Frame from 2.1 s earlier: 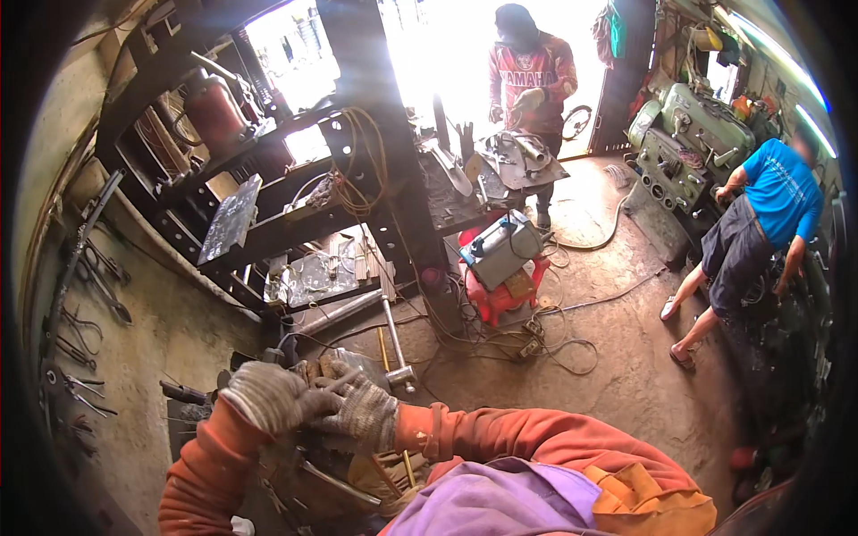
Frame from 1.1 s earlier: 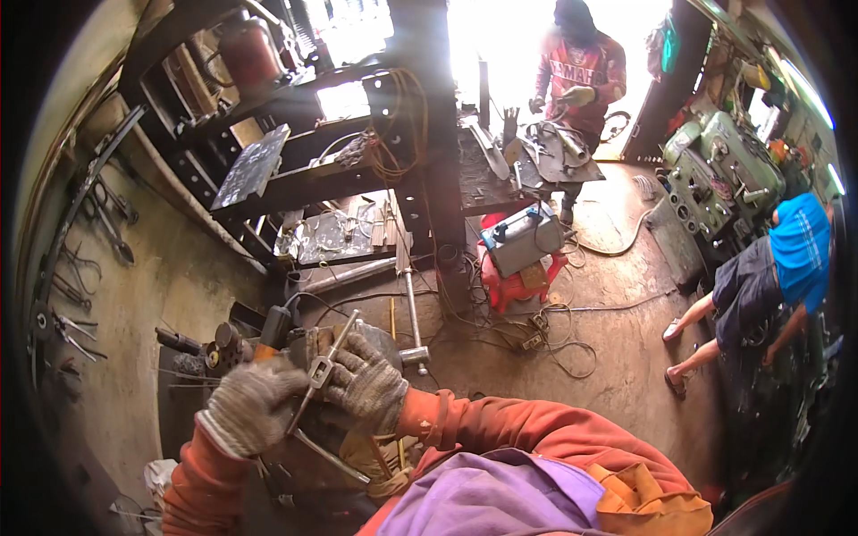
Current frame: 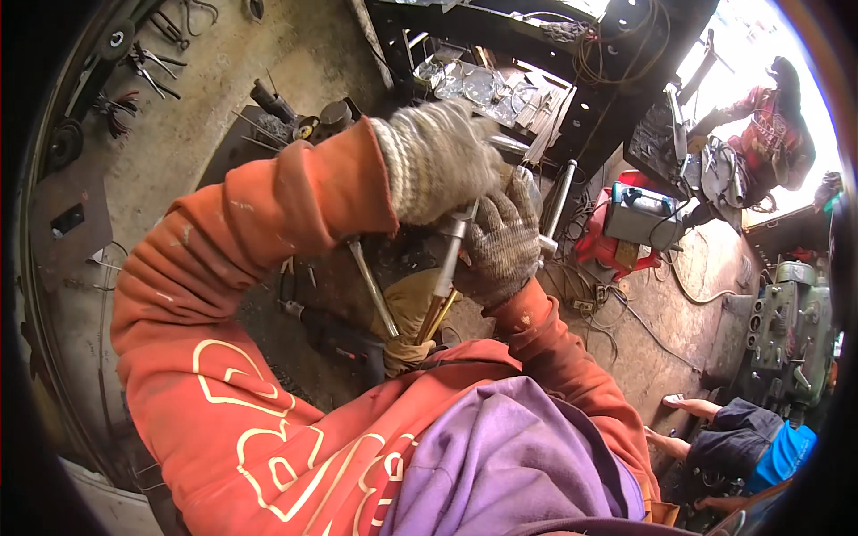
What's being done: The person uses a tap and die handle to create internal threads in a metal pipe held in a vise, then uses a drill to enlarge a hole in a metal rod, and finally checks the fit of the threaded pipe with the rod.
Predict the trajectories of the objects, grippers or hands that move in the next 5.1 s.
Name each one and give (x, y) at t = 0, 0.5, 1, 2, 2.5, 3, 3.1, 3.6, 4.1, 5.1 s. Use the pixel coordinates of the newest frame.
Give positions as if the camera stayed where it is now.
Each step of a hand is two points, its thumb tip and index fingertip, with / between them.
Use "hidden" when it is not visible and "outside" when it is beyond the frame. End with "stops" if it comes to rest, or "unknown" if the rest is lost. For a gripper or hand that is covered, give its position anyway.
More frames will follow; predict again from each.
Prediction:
steel tap wrench: (460, 222) (466, 210) (462, 205) (484, 173) (440, 119) (321, 262) (316, 284) (316, 284) hidden hidden
crossed brass rod frame: (436, 315) (436, 315) (436, 315) (436, 315) (436, 315) (436, 315) (436, 315) (454, 296) (456, 338) (503, 491)
steel vise handle: (559, 204) (559, 204) (559, 204) (559, 204) (559, 204) (563, 209) (568, 203) (526, 252) stops
left hand: (472, 187)/(484, 176) (450, 204)/(481, 205) (476, 215)/(438, 204) (479, 204)/(476, 182) (448, 163)/(430, 156) (319, 266)/(304, 253) (403, 280)/(388, 257) (397, 253)/(380, 236) (451, 347)/(442, 350) outside
right hand: (444, 241)/(445, 210) (442, 244)/(445, 217) (436, 257)/(437, 223) (438, 249)/(443, 220) (441, 250)/(460, 201) (561, 171)/(550, 177) (581, 146)/(566, 154) (483, 331)/(476, 314) (530, 335)/(528, 332) (497, 521)/(517, 510)

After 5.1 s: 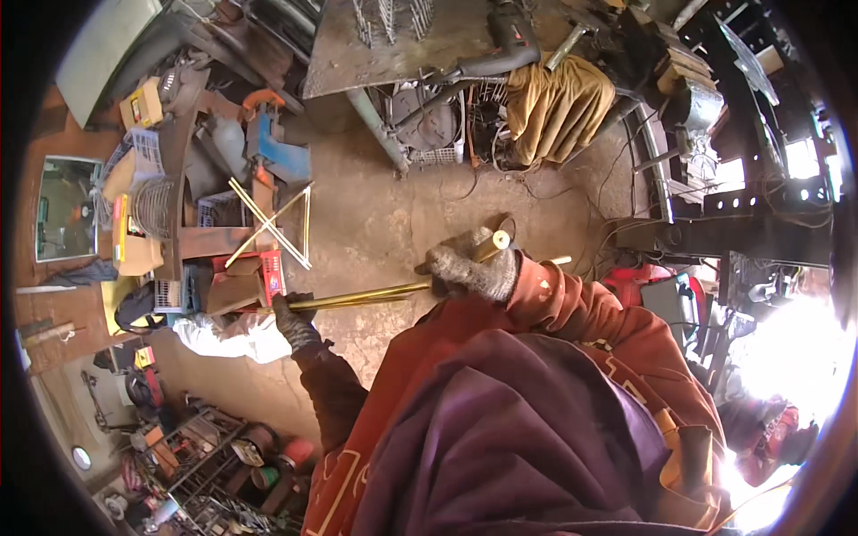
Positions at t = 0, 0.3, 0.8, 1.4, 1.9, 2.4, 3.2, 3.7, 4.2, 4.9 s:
crossed brass rod frame: (409, 287) (410, 280) (334, 248) (322, 323) (333, 315) (268, 303) (275, 319) (281, 311) stops
crossed brass rod frame: (268, 225) (268, 225) (268, 225) (268, 225) (268, 225) (268, 225) (268, 225) (268, 225) (268, 225) (285, 217)
left hand: (271, 291)/(285, 298) (278, 287)/(292, 291) (202, 296)/(214, 290) (299, 332)/(311, 318) (331, 348)/(334, 340) (340, 338)/(342, 334) (376, 360)/(385, 358) (391, 342)/(398, 343) (352, 327)/(361, 329) (344, 324)/(356, 327)
right hand: (428, 251)/(442, 279) (416, 251)/(427, 271) (502, 230)/(480, 185) (332, 352)/(292, 310) (252, 251)/(269, 253) (245, 265)/(260, 260) (267, 305)/(273, 304) (274, 301)/(280, 302) (272, 233)/(277, 233) (264, 175)/(267, 180)

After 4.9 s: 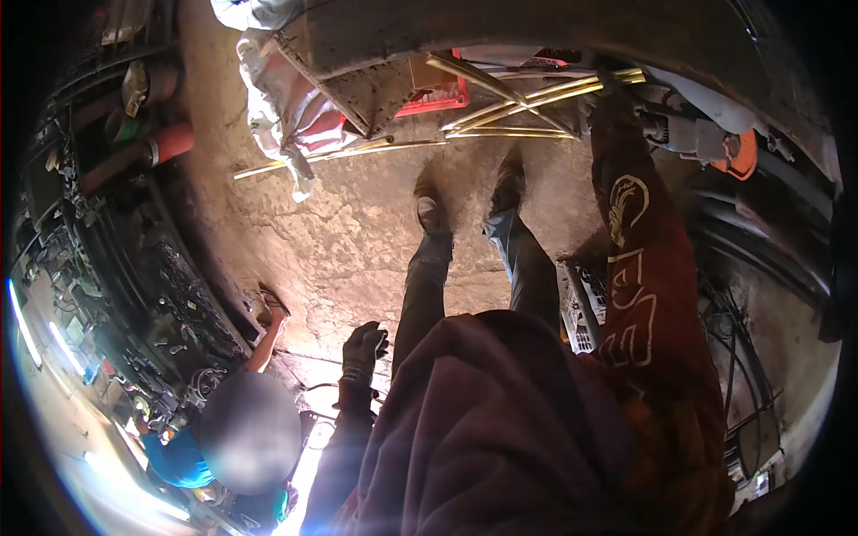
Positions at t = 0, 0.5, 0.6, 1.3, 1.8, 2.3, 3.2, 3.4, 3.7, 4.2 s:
crossed brass rod frame: (526, 103) (540, 192) (542, 219) (489, 415) (493, 494) (514, 490) (526, 465) (525, 458) (525, 445) (531, 450)
left hand: (376, 328)/(375, 321) (375, 297)/(373, 284) (394, 300)/(391, 282) (492, 459)/(510, 454) (497, 524)/(504, 520) (510, 511)/(522, 508) (522, 468)/(524, 456) (520, 462)/(522, 450) (519, 448)/(523, 438) (526, 448)/(531, 449)
right hand: (613, 80)/(603, 84) (660, 208)/(648, 204) (658, 267)/(646, 263) (497, 441)/(493, 440) (496, 473)/(498, 467) (530, 464)/(532, 452) (507, 474)/(515, 468) (505, 471)/(512, 466) (500, 469)/(505, 465) (507, 485)/(510, 482)

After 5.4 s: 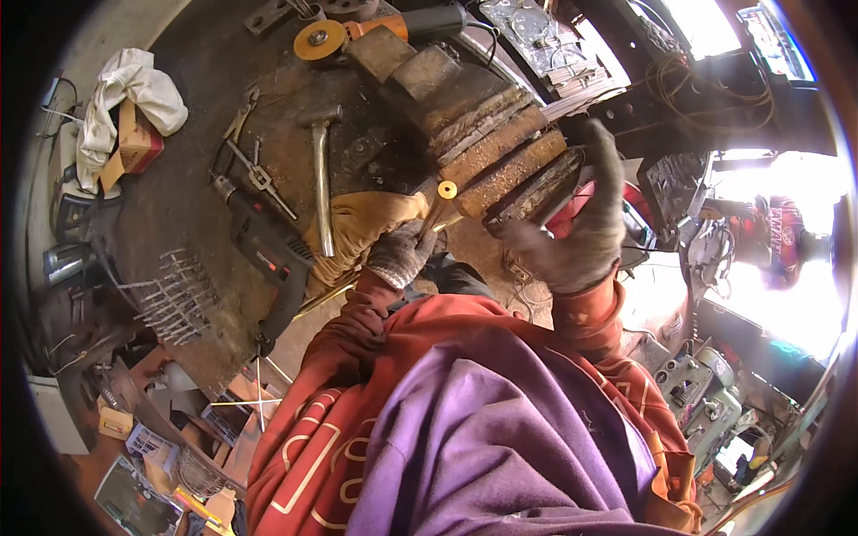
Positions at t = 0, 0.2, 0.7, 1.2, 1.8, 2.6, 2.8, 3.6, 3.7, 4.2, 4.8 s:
crossed brass rod frame: (426, 230) (433, 231) (429, 219) (435, 233) (450, 225) (449, 212) (443, 215) (444, 209) (446, 205) (449, 204) (453, 198)
steel vise handle: hidden hidden hidden hidden hidden (547, 244) (586, 145) (549, 232) (596, 192) (486, 296) (486, 296)
wooden jaw block: (511, 173) (503, 183) (501, 178) (499, 185) (508, 187) (531, 164) (531, 164) (531, 164) (531, 164) (531, 163) (522, 172)
left hand: (435, 235)/(426, 234) (436, 234)/(429, 232) (433, 229)/(426, 227) (435, 241)/(430, 240) (443, 235)/(437, 233) (446, 220)/(440, 215) (444, 222)/(437, 222) (443, 219)/(438, 216) (444, 222)/(439, 215) (447, 219)/(440, 218) (449, 209)/(446, 193)
right hand: (519, 209)/(595, 128) (474, 224)/(544, 111) (481, 202)/(543, 109) (487, 206)/(520, 125) (496, 189)/(503, 145) (598, 182)/(576, 162) (604, 154)/(561, 135) (609, 172)/(572, 159) (664, 183)/(622, 162) (500, 200)/(566, 118) (480, 208)/(555, 113)

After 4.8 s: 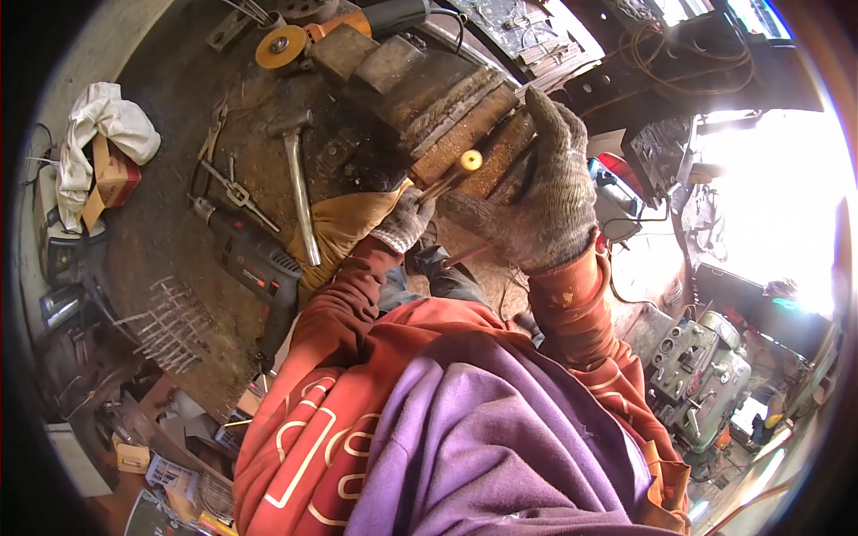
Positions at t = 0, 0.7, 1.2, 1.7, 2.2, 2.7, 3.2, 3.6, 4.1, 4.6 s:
crossed brass rod frame: (436, 189) (468, 183) (468, 174) (440, 176) (457, 176) (454, 174) (453, 175) (457, 175) (453, 175) (387, 191)
steel vise handle: (469, 255) (486, 249) (474, 279) (541, 213) (476, 275) (594, 222) (577, 201) (568, 191) (575, 183) (559, 178)
left hand: (433, 201)/(429, 185) (436, 194)/(432, 178) (438, 192)/(430, 174) (436, 192)/(429, 183) (437, 187)/(430, 168) (437, 187)/(435, 169) (437, 182)/(431, 170) (443, 182)/(439, 176) (446, 196)/(438, 191) (265, 223)/(224, 231)
right hand: (460, 197)/(527, 90) (547, 205)/(547, 190) (429, 302)/(422, 257) (532, 164)/(536, 145) (484, 250)/(439, 270) (555, 222)/(590, 191) (567, 156)/(571, 108) (592, 164)/(585, 136) (553, 176)/(532, 159) (592, 159)/(594, 115)

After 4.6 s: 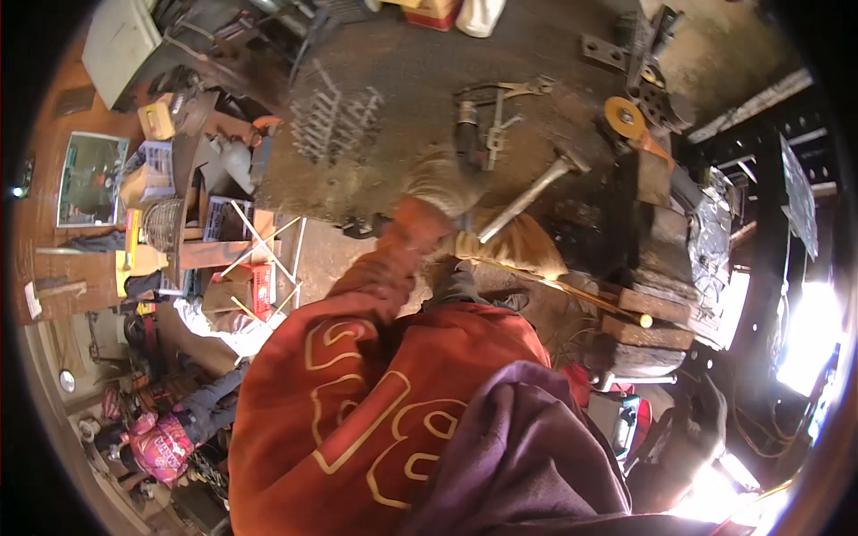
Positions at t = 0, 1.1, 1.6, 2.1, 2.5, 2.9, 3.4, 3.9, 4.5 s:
dark Bosch electric drill: (456, 174) (608, 399) hidden hidden (802, 401) (808, 380) (813, 361) (803, 405) (798, 400)
left hand: (494, 173)/(462, 136) (552, 353)/(623, 272) (724, 472)/(788, 405) (747, 452)/(792, 371) (762, 430)/(802, 344) (771, 411)/(795, 311) (787, 382)/(796, 298) (773, 418)/(795, 347) (771, 404)/(781, 326)
right hand: (670, 393)/(697, 375) (613, 434)/(666, 404) unknown

